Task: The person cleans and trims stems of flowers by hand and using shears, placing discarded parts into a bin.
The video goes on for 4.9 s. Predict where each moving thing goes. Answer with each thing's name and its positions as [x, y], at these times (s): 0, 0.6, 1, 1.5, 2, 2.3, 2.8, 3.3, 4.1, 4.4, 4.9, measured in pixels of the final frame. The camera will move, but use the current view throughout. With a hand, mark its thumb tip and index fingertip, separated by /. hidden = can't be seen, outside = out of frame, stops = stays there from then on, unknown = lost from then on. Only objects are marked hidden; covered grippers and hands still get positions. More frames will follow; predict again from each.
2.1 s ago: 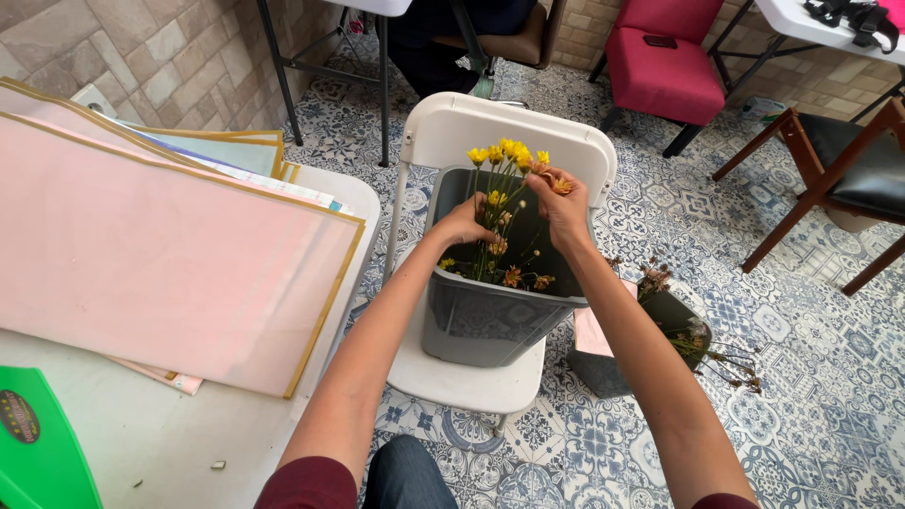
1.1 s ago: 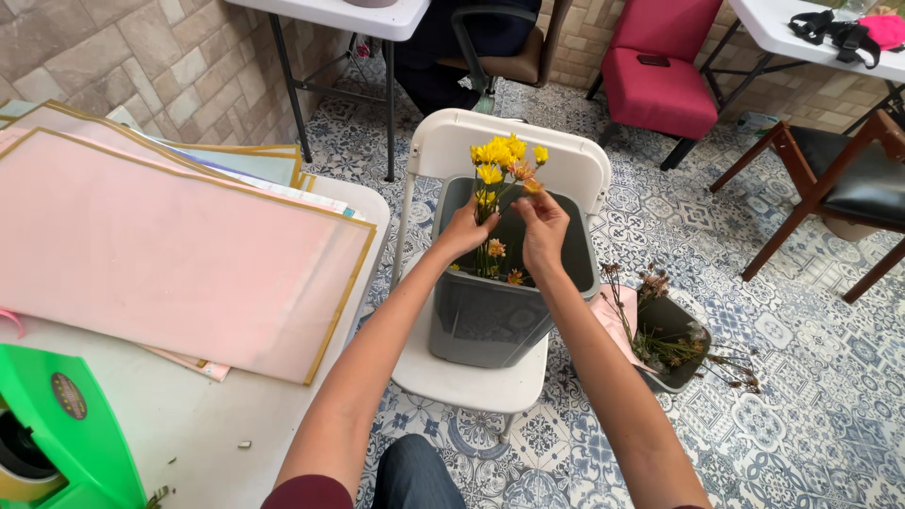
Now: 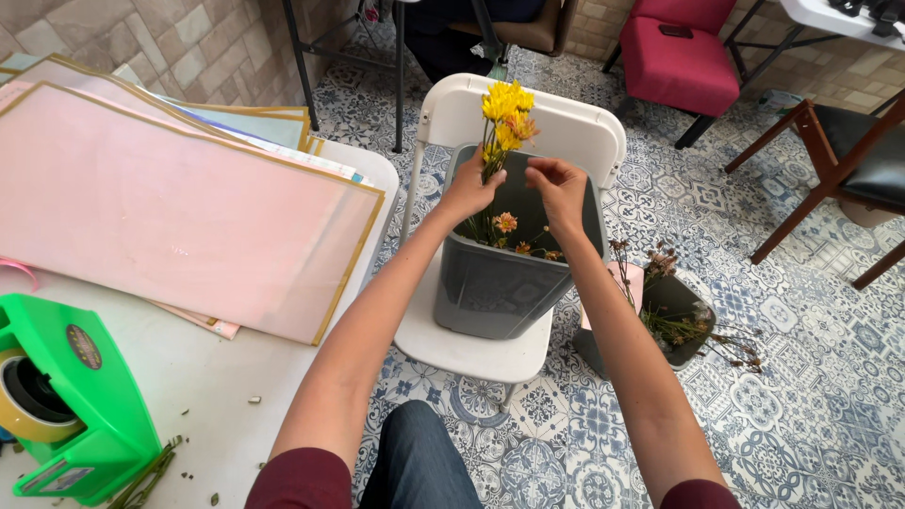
bunch of yellow and orange chrysanthemums: [496, 146] [485, 138] [481, 144] [495, 153] [526, 156] [529, 157] [533, 160] [530, 160] [541, 164] [539, 163] [550, 163]
left hand: [503, 171]/[498, 140] [489, 162]/[471, 139] [484, 165]/[468, 144] [496, 176]/[477, 153] [525, 183]/[515, 154] [533, 181]/[517, 154] [538, 182]/[527, 150] [541, 179]/[530, 156] [552, 191]/[545, 169] stops
right hand: [524, 169]/[529, 159] [472, 211]/[469, 205] [474, 209]/[474, 207] [532, 176]/[528, 172] [537, 167]/[538, 163] [543, 162]/[546, 156] [551, 161]/[553, 158] [543, 175]/[550, 165] [544, 184]/[552, 174] [549, 186]/[555, 186] [547, 183]/[548, 181]

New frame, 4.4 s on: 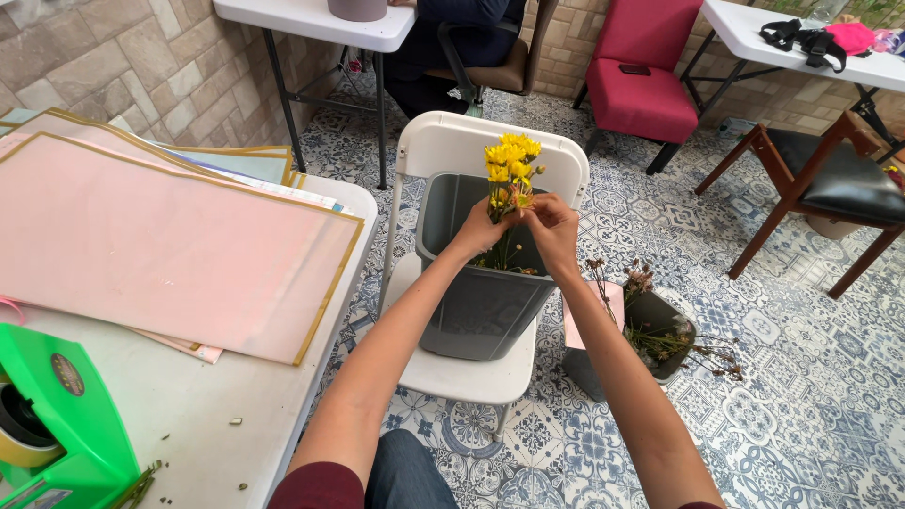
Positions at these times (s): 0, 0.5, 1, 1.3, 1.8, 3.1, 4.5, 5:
bunch of yellow and orange chrysanthemums: [508, 188] [519, 188] [517, 189] [518, 194] [516, 184] [437, 213] outside outside
left hand: [524, 208]/[518, 189] [519, 208]/[520, 192] [520, 215]/[514, 190] [522, 215]/[520, 205] [512, 209]/[519, 216] [418, 230]/[425, 226] outside outside
right hand: [518, 208]/[523, 207] [517, 205]/[518, 204] [521, 203]/[524, 200] [534, 189]/[535, 191] [526, 186]/[547, 177] [436, 230]/[438, 198] [135, 494]/[93, 487] outside

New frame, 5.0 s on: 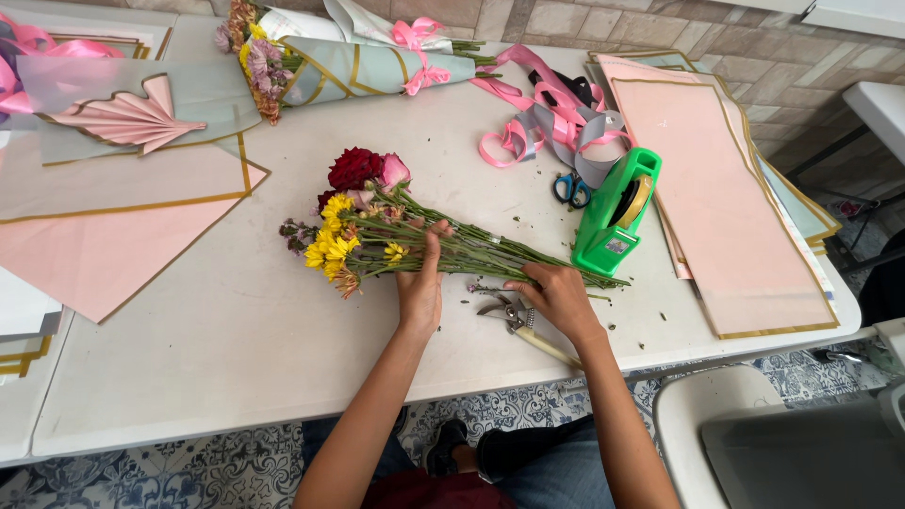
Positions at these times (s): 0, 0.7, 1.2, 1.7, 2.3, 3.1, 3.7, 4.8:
bunch of yellow and orange chrysanthemums: [417, 253] [396, 265] [391, 276] [391, 269] [395, 270] [399, 277] [401, 282] [405, 282]
left hand: [429, 235]/[425, 224] [418, 259]/[440, 286] [416, 278]/[438, 285] [421, 267]/[438, 284] [425, 268]/[446, 271] [390, 255]/[393, 226] [416, 238]/[403, 188] [460, 261]/[445, 236]
right hand: [508, 285]/[526, 283] [492, 281]/[505, 265] [503, 266]/[502, 274] [512, 262]/[511, 270] [508, 269]/[503, 274] [518, 271]/[509, 272] [511, 277]/[504, 276] [548, 245]/[542, 241]

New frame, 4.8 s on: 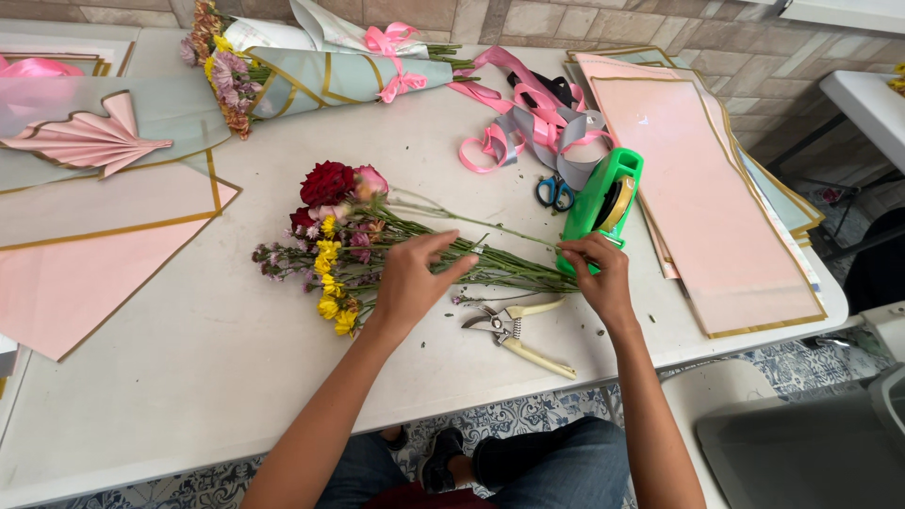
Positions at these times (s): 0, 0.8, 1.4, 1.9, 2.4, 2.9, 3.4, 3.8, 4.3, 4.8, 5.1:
left hand: [471, 259]/[458, 231] [463, 278]/[464, 278] [455, 274]/[461, 271] [477, 279]/[457, 272] [458, 281]/[457, 271] [477, 327]/[469, 285] [475, 299]/[491, 286] [468, 290]/[497, 277] [456, 302]/[470, 288] [451, 284]/[483, 266] [484, 295]/[486, 300]
right hand: [565, 250]/[559, 244] [486, 261]/[480, 261] [476, 254]/[479, 254] [485, 247]/[487, 252] [504, 245]/[495, 247] [488, 275]/[491, 279] [511, 267]/[511, 273] [510, 266]/[511, 273] [482, 286]/[476, 279] [493, 294]/[488, 276] [510, 281]/[507, 266]

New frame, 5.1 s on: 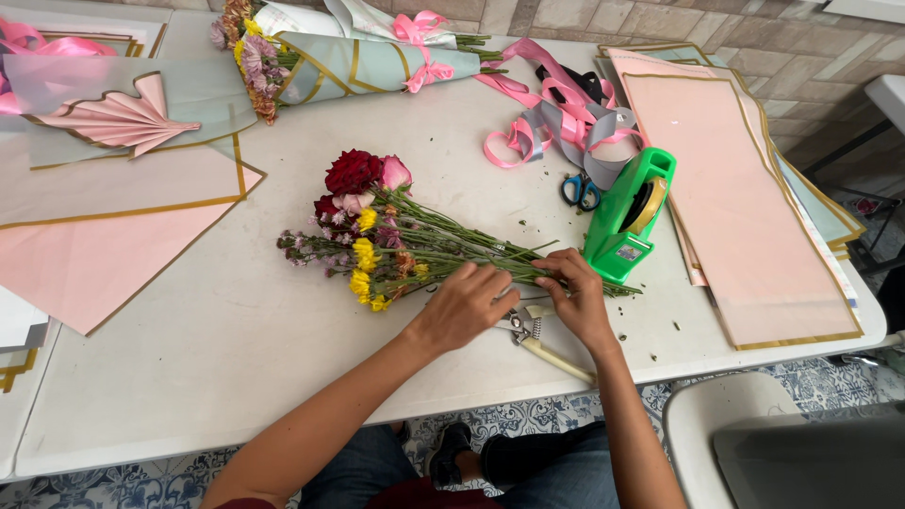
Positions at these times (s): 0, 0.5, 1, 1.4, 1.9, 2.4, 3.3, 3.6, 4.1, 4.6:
bunch of yellow and orange chrysanthemums: [441, 263] [457, 240] [455, 236] [465, 229] [456, 224] [443, 223] stops
left hand: [508, 290]/[510, 296] [519, 300]/[501, 269] [472, 256]/[455, 234] [481, 274]/[450, 239] [469, 260]/[463, 237] [460, 252]/[441, 230] [466, 248]/[432, 226] [462, 248]/[433, 236] [465, 245]/[434, 214] [471, 251]/[444, 220]
right hand: [535, 277]/[533, 263] [555, 267]/[550, 254] [553, 268]/[546, 257] [557, 257]/[546, 253] [546, 258]/[534, 247] [504, 263]/[510, 244] [514, 256]/[512, 251] [524, 239]/[520, 240] [514, 255]/[514, 257] [505, 253]/[504, 251]

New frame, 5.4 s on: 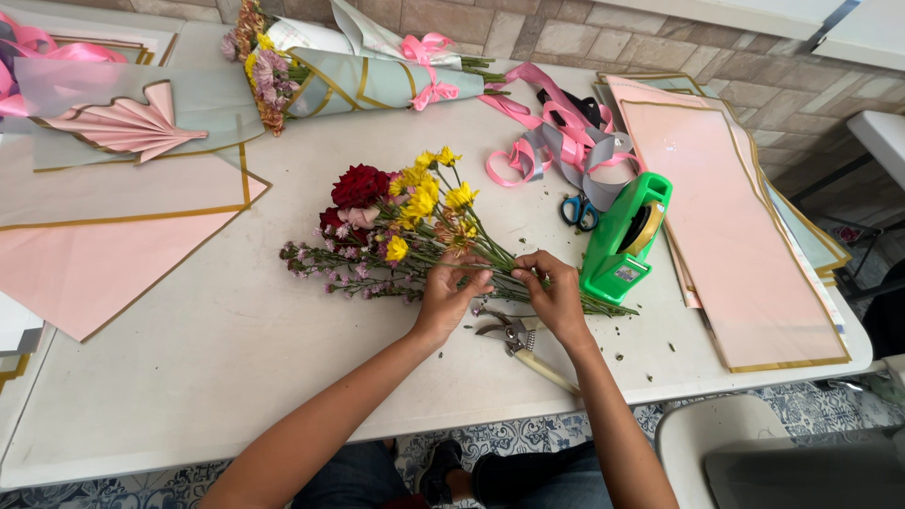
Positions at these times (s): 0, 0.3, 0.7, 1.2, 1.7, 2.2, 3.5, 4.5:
small orange flower on a long stem: hidden hidden hidden [439, 249] [359, 225] [253, 250] [423, 287] [424, 300]
wilted orange flower stem: hidden hidden hidden [491, 254] [482, 266] [477, 247] [456, 263] [393, 226]
left hand: [488, 271]/[481, 254] [467, 259]/[471, 254] [468, 253]/[470, 247] [418, 230]/[418, 217] [319, 209]/[322, 205] [203, 254]/[202, 248] [426, 296]/[405, 312] [378, 202]/[369, 204]

